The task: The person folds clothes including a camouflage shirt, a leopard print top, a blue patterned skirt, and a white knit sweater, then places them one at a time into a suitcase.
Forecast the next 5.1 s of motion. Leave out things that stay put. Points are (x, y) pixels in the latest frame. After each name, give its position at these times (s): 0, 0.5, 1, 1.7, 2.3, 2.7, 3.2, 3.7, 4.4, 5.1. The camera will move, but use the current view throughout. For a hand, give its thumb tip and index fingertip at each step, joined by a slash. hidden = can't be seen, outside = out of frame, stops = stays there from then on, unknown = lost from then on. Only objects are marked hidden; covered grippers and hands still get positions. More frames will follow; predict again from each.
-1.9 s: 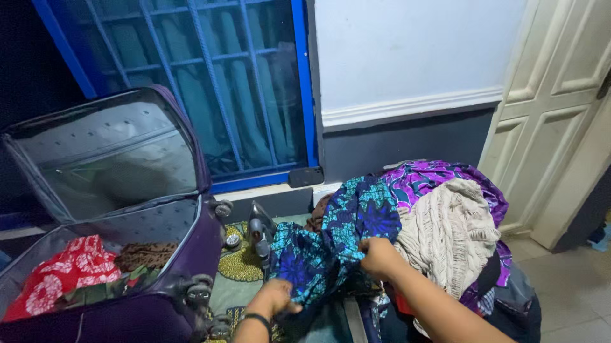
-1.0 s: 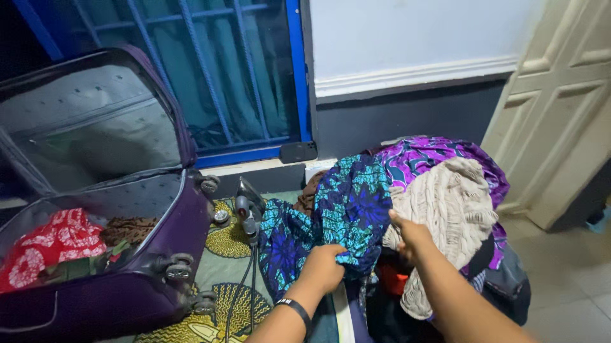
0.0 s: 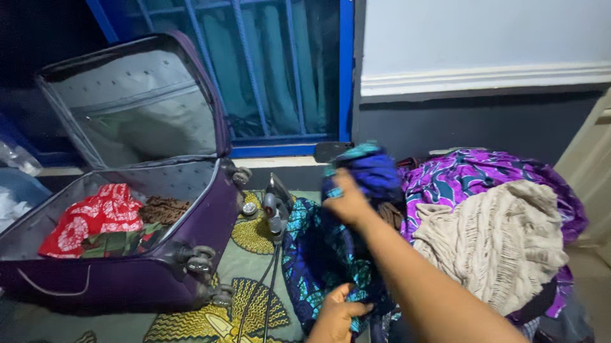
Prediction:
blue and teal patterned skirt: (342, 233) (320, 268) (317, 260) (303, 273) (305, 262) (304, 247) (307, 238) (297, 263) (303, 270) (303, 261)
left hand: (370, 309)/(369, 285) outside/(331, 332) (326, 300)/(319, 298) (310, 329)/(293, 315) (284, 245)/(301, 270) (266, 248)/(286, 259) (283, 250)/(286, 259) (277, 266)/(277, 282) (295, 247)/(291, 231) (298, 269)/(289, 249)
right hand: (323, 203)/(331, 179) (336, 255)/(337, 251) (346, 267)/(339, 250) (319, 332)/(310, 302) (320, 311)/(321, 298) (299, 213)/(307, 214) (306, 187)/(316, 179) (301, 239)/(309, 227) (294, 243)/(294, 230) (310, 270)/(311, 249)

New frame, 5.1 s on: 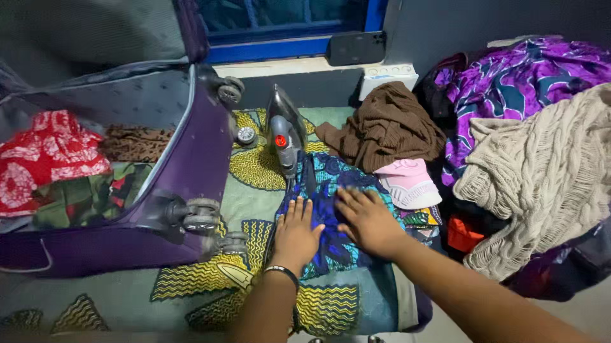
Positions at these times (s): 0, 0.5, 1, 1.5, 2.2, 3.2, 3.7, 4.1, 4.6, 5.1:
blue and teal patterned skirt: (329, 217) (331, 221) (331, 220) (335, 219) (341, 206) (338, 234) (325, 237) (326, 236) (333, 243) (325, 229)
left hand: (322, 226)/(307, 201) (330, 249)/(317, 226) (315, 218)/(283, 209) (317, 209)/(283, 205) (321, 195)/(321, 180) (323, 237)/(322, 228) (317, 222)/(315, 222) (319, 224)/(289, 215) (327, 239)/(305, 230) (310, 226)/(300, 210)
right hand: (342, 230)/(340, 203) (344, 254)/(344, 226) (344, 205)/(365, 197) (338, 200)/(359, 180) (354, 171)/(348, 171) (352, 221)/(351, 220) (328, 220)/(330, 201) (332, 223)/(340, 204) (335, 231)/(346, 203) (338, 178)/(337, 192)

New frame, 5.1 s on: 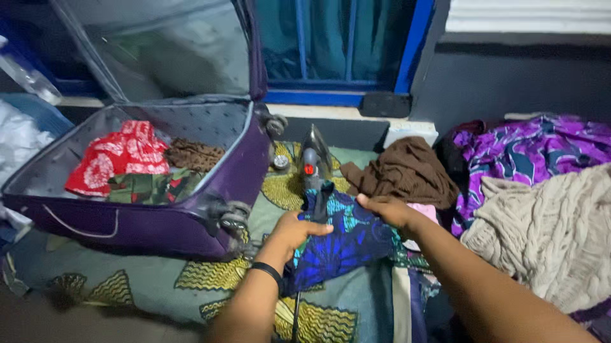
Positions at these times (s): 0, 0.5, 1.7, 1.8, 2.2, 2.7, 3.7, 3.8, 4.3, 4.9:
blue and teal patterned skirt: (342, 238) (263, 170) (139, 174) (136, 182) (139, 195) (137, 194) (144, 135) (140, 136) (128, 156) (145, 156)
left hand: (328, 230)/(322, 218) (231, 155)/(238, 151) (110, 163)/(107, 149) (109, 172)/(114, 159) (108, 186)/(114, 177) (106, 189)/(112, 178) (134, 118)/(133, 103) (135, 121)/(132, 106) (130, 131)/(125, 110) (139, 137)/(135, 121)
right hand: (358, 196)/(356, 210) (289, 130)/(288, 148) (169, 170)/(173, 167) (175, 192)/(170, 181) (177, 207)/(172, 202) (160, 200)/(164, 200) (129, 139)/(133, 146) (120, 140)/(123, 141) (118, 123)/(122, 115) (146, 139)/(153, 132)

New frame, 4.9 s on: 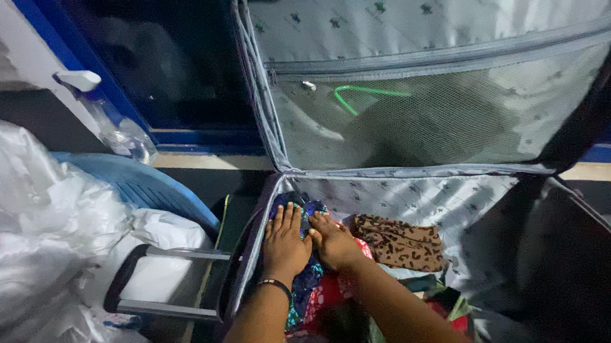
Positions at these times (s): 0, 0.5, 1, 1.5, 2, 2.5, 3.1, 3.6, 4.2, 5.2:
blue and teal patterned skirt: (305, 257) (305, 269) (299, 244) (295, 265) (307, 282) stops
left hand: (311, 234)/(297, 207) (311, 240)/(286, 212) (319, 281)/(305, 233) (387, 287)/(350, 241) outside outside outside outside outside unknown
right hand: (313, 233)/(311, 218) (310, 218)/(311, 207) (316, 257)/(320, 236) (409, 257)/(407, 247) outside unknown

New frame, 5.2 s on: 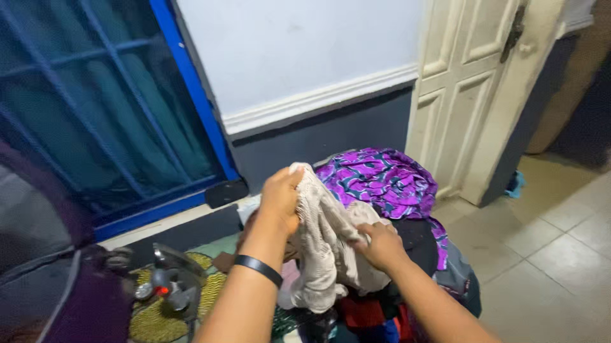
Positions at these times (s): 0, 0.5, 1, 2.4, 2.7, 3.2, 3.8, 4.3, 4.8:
cream knit sweater: (329, 243) (266, 277) (217, 342) outside outside outside outside outside outside
left hand: (302, 167)/(305, 173) (179, 220)/(152, 218) (154, 239)/(167, 225) (32, 342)/(51, 319) outside outside (193, 329)/(195, 333) (212, 329)/(212, 308) outside
right hand: (355, 245)/(357, 222) (299, 179)/(295, 189) (157, 249)/(168, 218) (230, 258)/(227, 254) (210, 256)/(208, 276) (260, 336)/(268, 335) (257, 270)/(262, 267) (212, 300)/(207, 302) (200, 326)/(216, 337)

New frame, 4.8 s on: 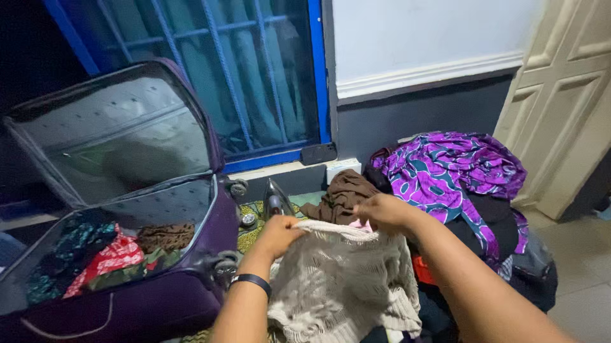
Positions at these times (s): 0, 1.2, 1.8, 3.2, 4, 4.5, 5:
cream knit sweater: (342, 281) (358, 261) (318, 262) (362, 251) (357, 235) (353, 218) (371, 233)
left hand: (305, 232)/(299, 231) (295, 283)/(273, 262) (223, 195)/(225, 189) (316, 135)/(316, 125) (314, 247)/(301, 237) (276, 196)/(262, 192) (259, 166)/(258, 170)
right hand: (353, 212)/(359, 225) (369, 156)/(387, 175) (375, 205)/(380, 193) (322, 115)/(341, 118) (385, 66)/(399, 71) (421, 96)/(424, 96) (436, 103)/(434, 112)

